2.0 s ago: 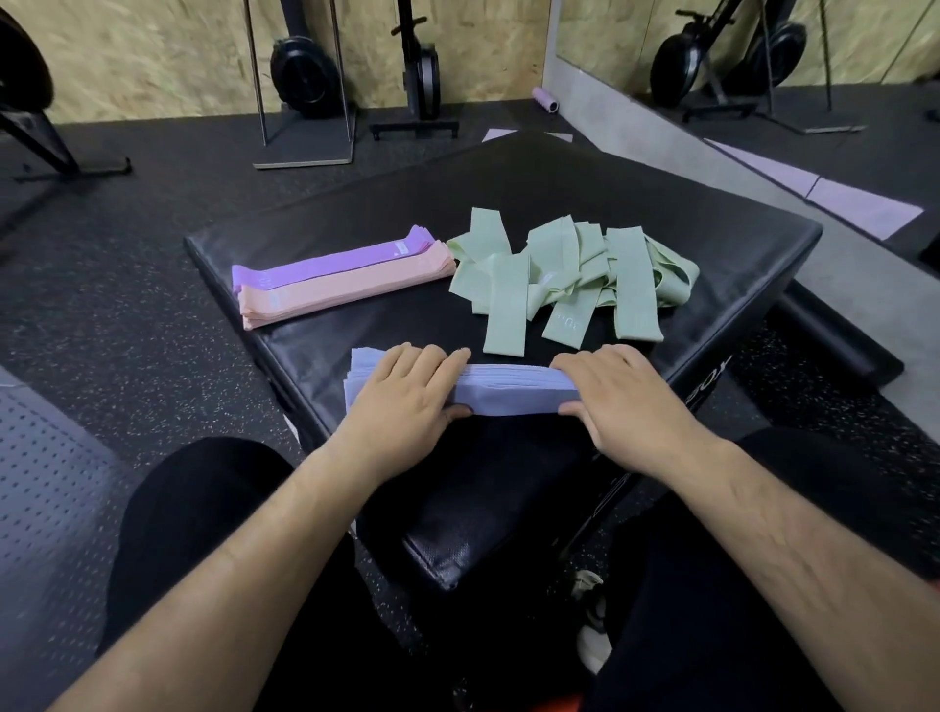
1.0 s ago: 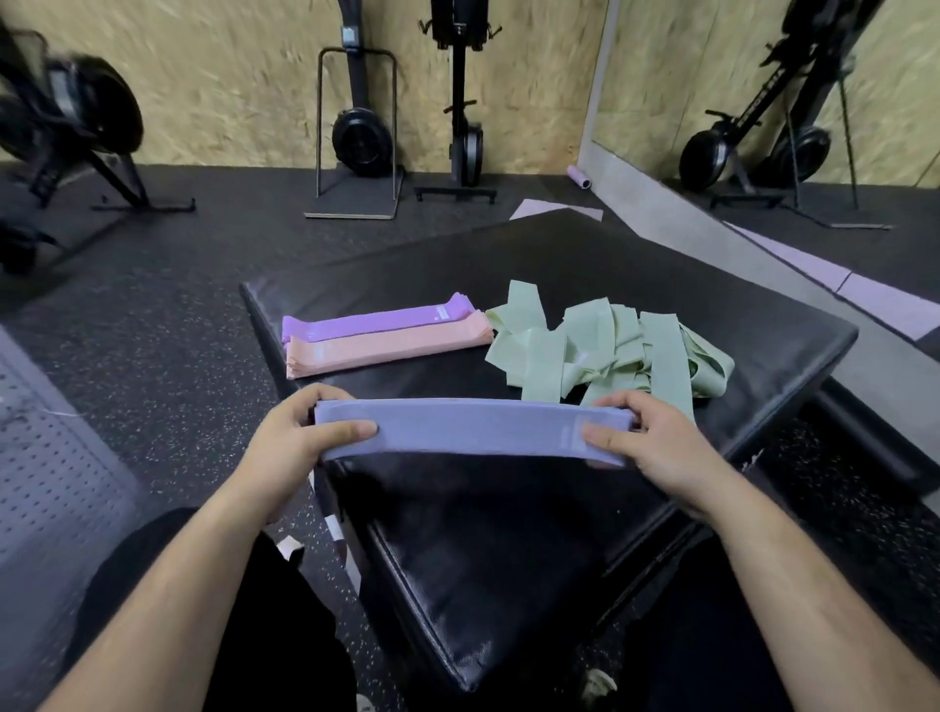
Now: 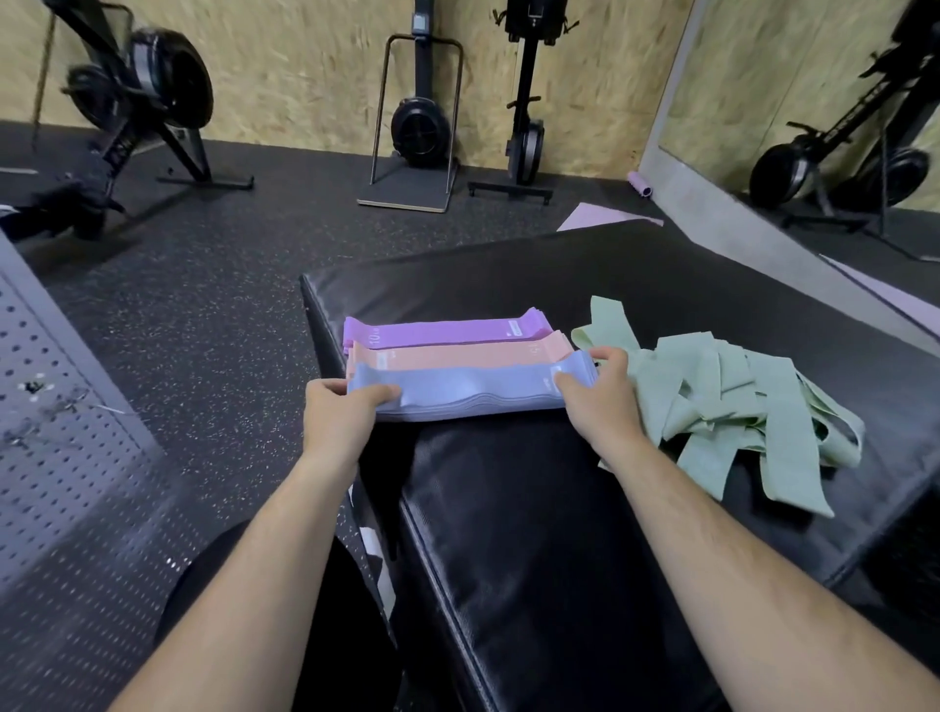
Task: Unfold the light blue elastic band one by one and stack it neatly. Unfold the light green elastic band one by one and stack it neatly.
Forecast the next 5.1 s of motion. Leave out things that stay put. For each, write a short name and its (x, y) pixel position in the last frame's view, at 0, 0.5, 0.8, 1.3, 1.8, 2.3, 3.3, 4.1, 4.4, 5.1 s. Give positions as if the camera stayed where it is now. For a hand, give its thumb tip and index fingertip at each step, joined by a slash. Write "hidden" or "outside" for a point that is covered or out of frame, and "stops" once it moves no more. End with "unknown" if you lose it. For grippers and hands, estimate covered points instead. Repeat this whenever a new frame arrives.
light green elastic band: (656, 396) (656, 396) (656, 396) (656, 396) (656, 396) (658, 421) (592, 491) (605, 522) stops
left hand: (395, 385)/(356, 384) (397, 381)/(353, 383) (392, 387)/(358, 381) (391, 384)/(345, 377) (551, 440)/(536, 415) (631, 503)/(631, 477) (512, 435)/(511, 443) (486, 470)/(473, 472) (496, 479)/(480, 461) (599, 481)/(600, 481)
right hand: (564, 373)/(590, 355) (556, 380)/(558, 355) (537, 383)/(539, 379) (537, 379)/(544, 375) (637, 494)/(636, 466) (647, 481)/(640, 487) (644, 542)/(661, 520) (735, 538)/(731, 516) (740, 544)/(734, 518) (680, 457)/(687, 410)

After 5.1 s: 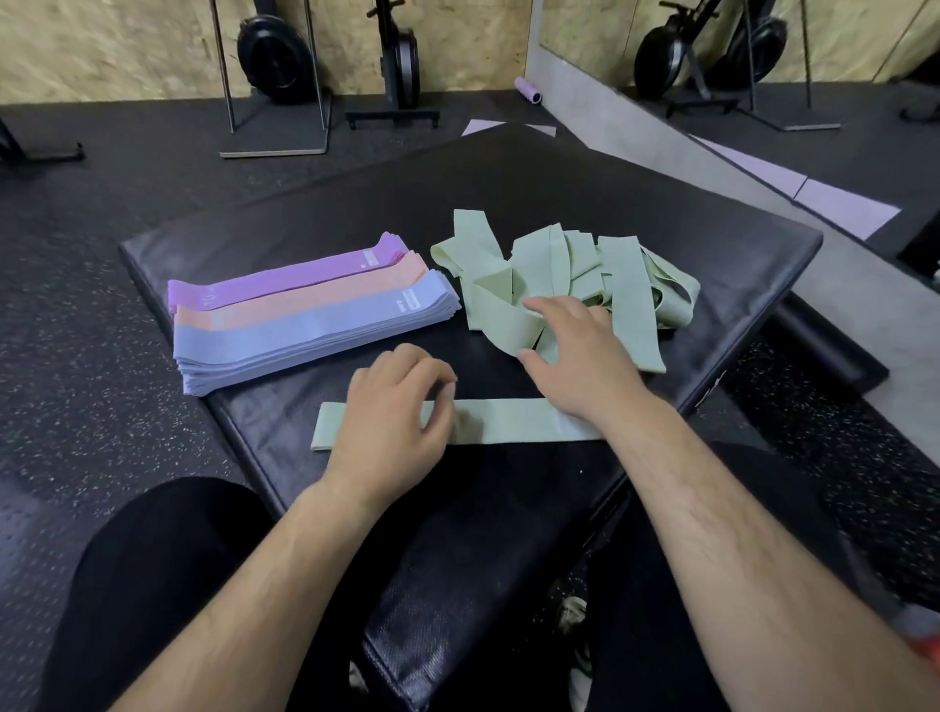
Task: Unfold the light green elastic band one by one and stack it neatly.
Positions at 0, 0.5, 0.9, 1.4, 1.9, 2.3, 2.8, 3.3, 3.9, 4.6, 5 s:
light green elastic band: (502, 314) (514, 372) (516, 395) (503, 395) (475, 393) (444, 388) (441, 389) (455, 359) (465, 352) (469, 421) (470, 420)
left hand: (443, 388)/(446, 388) (471, 386)/(470, 370) (495, 403)/(498, 364) (462, 371)/(474, 364) (436, 370)/(452, 350) (418, 377)/(419, 369) (381, 356)/(369, 349) (369, 345)/(353, 339) (326, 340)/(312, 330) (338, 406)/(342, 405) (447, 443)/(440, 411)
right hand: (527, 347)/(529, 302) (521, 372)/(562, 398) (498, 387)/(492, 380) (493, 389)/(498, 376) (470, 403)/(476, 390) (449, 400)/(434, 352) (465, 408)/(472, 394) (517, 354)/(528, 356) (590, 337)/(596, 332) (588, 403)/(582, 391) (585, 442)/(567, 403)

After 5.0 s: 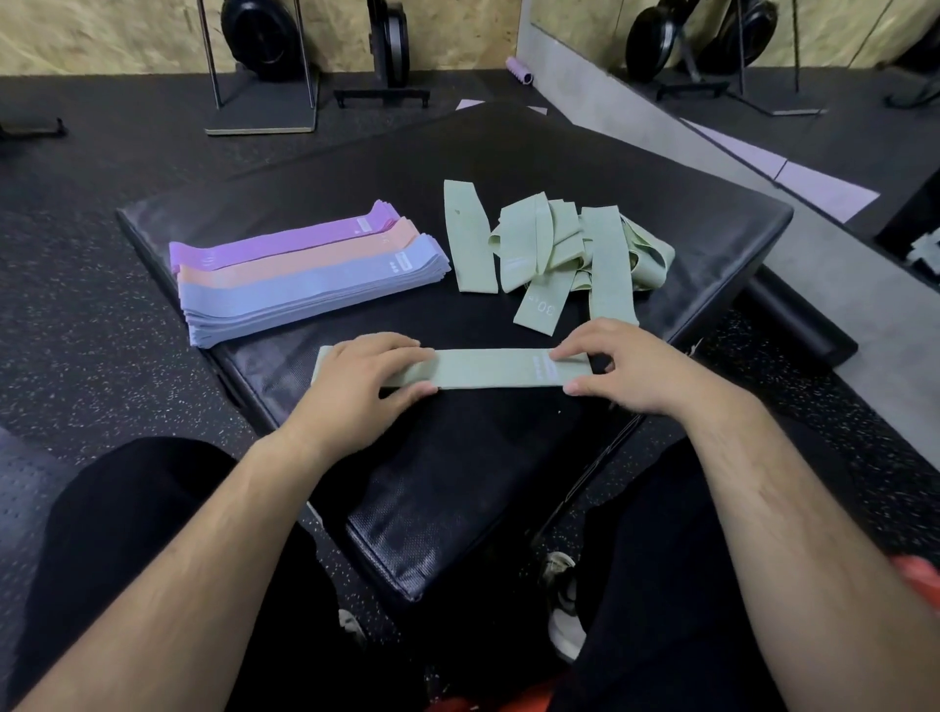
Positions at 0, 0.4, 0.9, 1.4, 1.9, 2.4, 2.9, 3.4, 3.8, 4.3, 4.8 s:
light green elastic band: (546, 298) (546, 298) (548, 282) (498, 290) (475, 335) (497, 303) (484, 298) (463, 296) (452, 364) (453, 370) (445, 366)
light green elastic band: hidden hidden hidden hidden hidden (547, 237) (547, 237) (547, 237) (547, 237) (547, 237) (563, 282)
left hand: (437, 384)/(431, 360) (455, 371)/(453, 354) (474, 352)/(476, 350) (478, 307)/(495, 314) (460, 323)/(475, 327) (443, 305)/(461, 309) (393, 290)/(410, 296) (337, 271)/(335, 260) (326, 327)/(327, 317) (439, 373)/(438, 342) (512, 383)/(510, 361)
right hand: (564, 388)/(548, 354) (547, 336)/(541, 331) (545, 303)/(546, 313) (488, 324)/(490, 332) (486, 331)/(456, 319) (517, 298)/(523, 284) (563, 292)/(557, 283) (593, 285)/(587, 266) (573, 351)/(571, 330) (590, 339)/(572, 338) (597, 322)/(587, 323)

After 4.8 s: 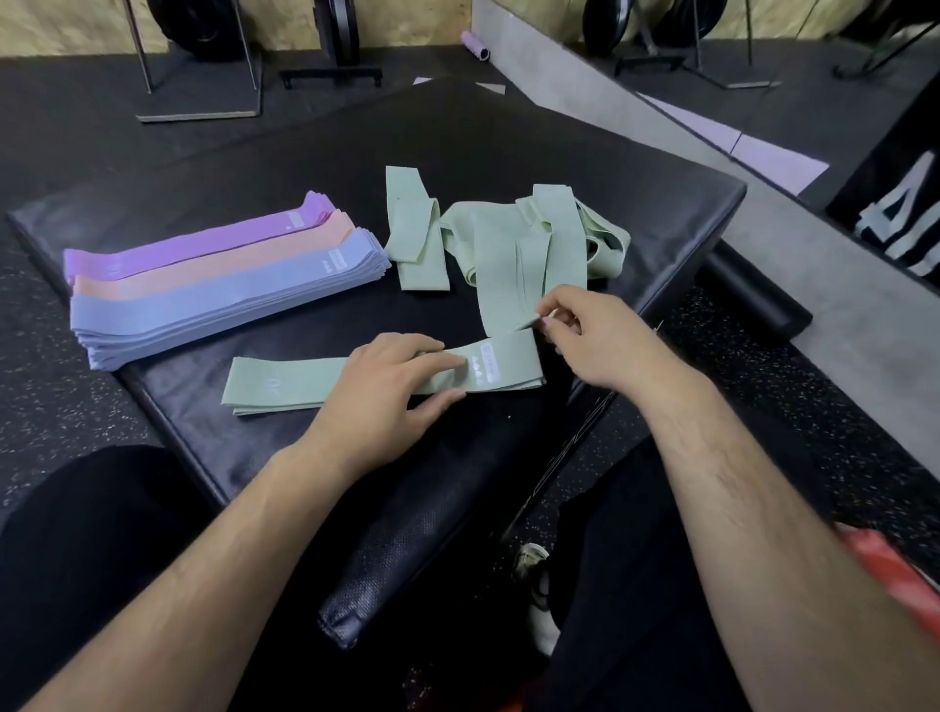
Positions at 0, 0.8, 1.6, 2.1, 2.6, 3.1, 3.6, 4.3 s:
light green elastic band: (501, 279) (502, 281) (452, 272) (424, 264) (400, 315) (385, 306) (381, 301) (393, 373)
left hand: (457, 389)/(457, 364) (461, 386)/(467, 365) (439, 340)/(438, 314) (389, 288)/(392, 277) (373, 325)/(372, 287) (316, 290)/(313, 282) (245, 296)/(227, 272) (263, 374)/(252, 344)
right hand: (546, 317)/(536, 319) (541, 344)/(529, 336) (474, 271)/(472, 273) (423, 305)/(416, 301) (403, 306)/(387, 281) (436, 304)/(436, 295) (516, 282)/(512, 270) (508, 355)/(502, 340)

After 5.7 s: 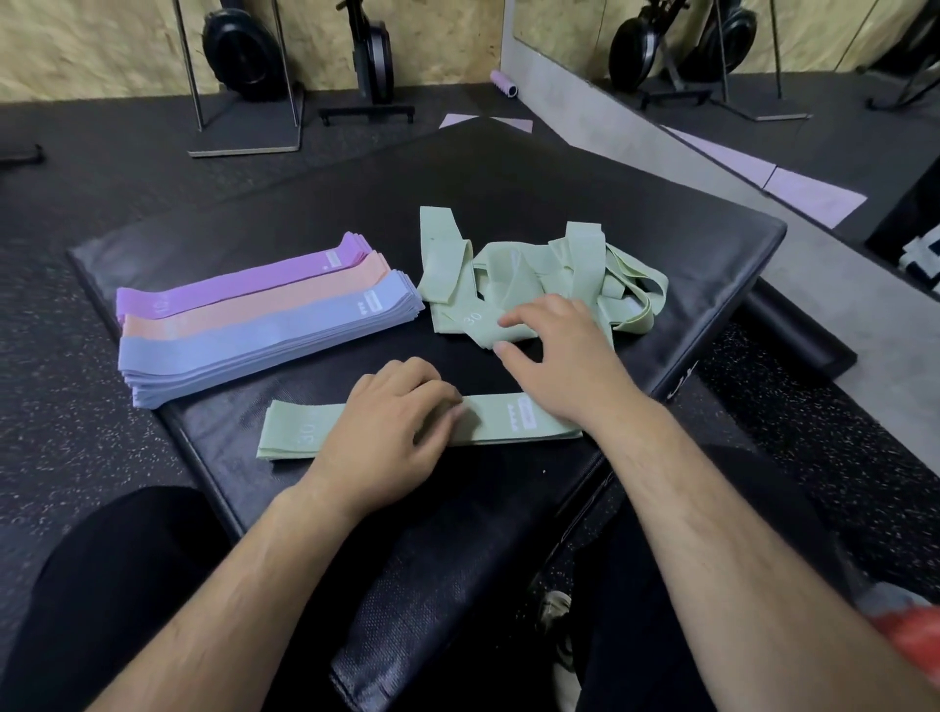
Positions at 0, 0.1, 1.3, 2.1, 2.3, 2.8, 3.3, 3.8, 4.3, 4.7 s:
light green elastic band: (496, 320) (494, 321) (422, 359) (410, 366) (418, 408) (424, 428) stops
light green elastic band: (589, 279) (589, 279) (589, 279) (589, 279) (589, 279) (589, 279) (589, 279) (589, 279) (610, 300) (605, 282)
left hand: (454, 407)/(454, 403) (450, 397)/(452, 388) (370, 344)/(375, 352) (273, 339)/(266, 325) (289, 379)/(284, 370) (303, 407)/(301, 385) (442, 447)/(443, 404) (459, 452)/(463, 415) (579, 413)/(573, 396) (560, 379)/(563, 333)
right hand: (500, 340)/(500, 319) (485, 328)/(494, 305) (466, 360)/(467, 360) (555, 345)/(563, 311) (558, 375)/(551, 355) (550, 404)/(533, 392) (532, 445)/(515, 403) (528, 420)/(519, 396) (601, 369)/(591, 354) (591, 322)/(565, 322)

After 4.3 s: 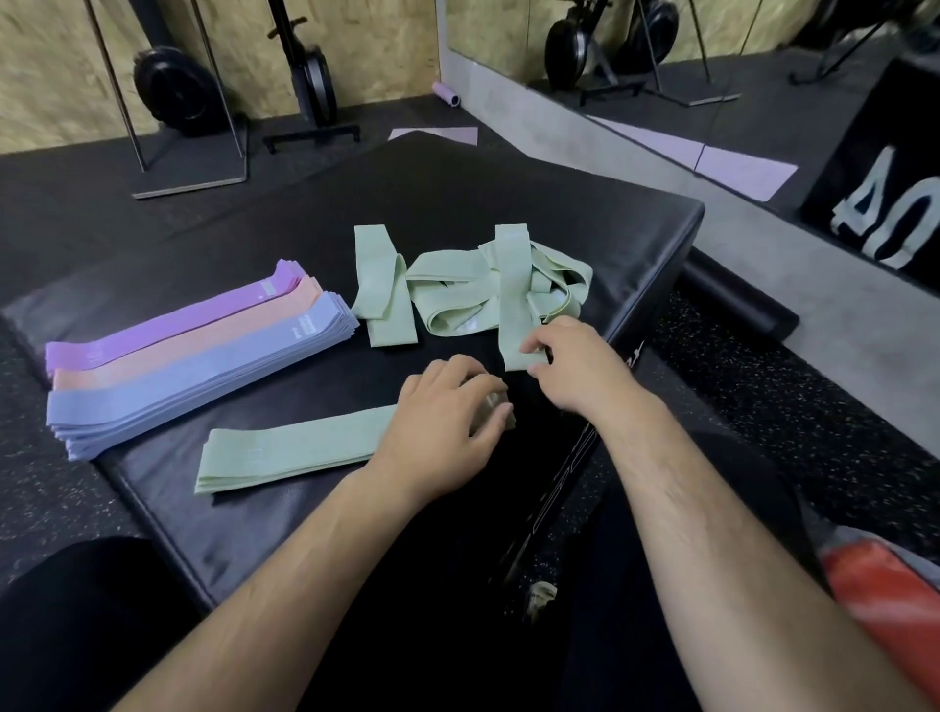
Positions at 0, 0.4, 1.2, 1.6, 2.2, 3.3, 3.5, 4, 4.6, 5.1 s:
light green elastic band: (515, 297) (494, 284) (395, 325) (354, 354) (295, 324) (323, 333) (328, 329) (354, 338) (334, 351) (342, 380)
left hand: (503, 406)/(502, 391) (477, 377)/(476, 333) (358, 374)/(362, 373) (332, 366)/(343, 371) (217, 335)/(233, 341) (204, 351)/(222, 347) (204, 351)/(220, 347) (227, 352)/(243, 353) (193, 376)/(199, 349) (194, 386)/(193, 397)
right hand: (531, 362)/(522, 348) (506, 319)/(484, 322) (406, 375)/(392, 353) (384, 358)/(377, 355) (401, 298)/(405, 305) (443, 334)/(453, 284) (455, 325)/(465, 272) (488, 319)/(479, 285) (473, 316)/(469, 314) (491, 342)/(491, 326)

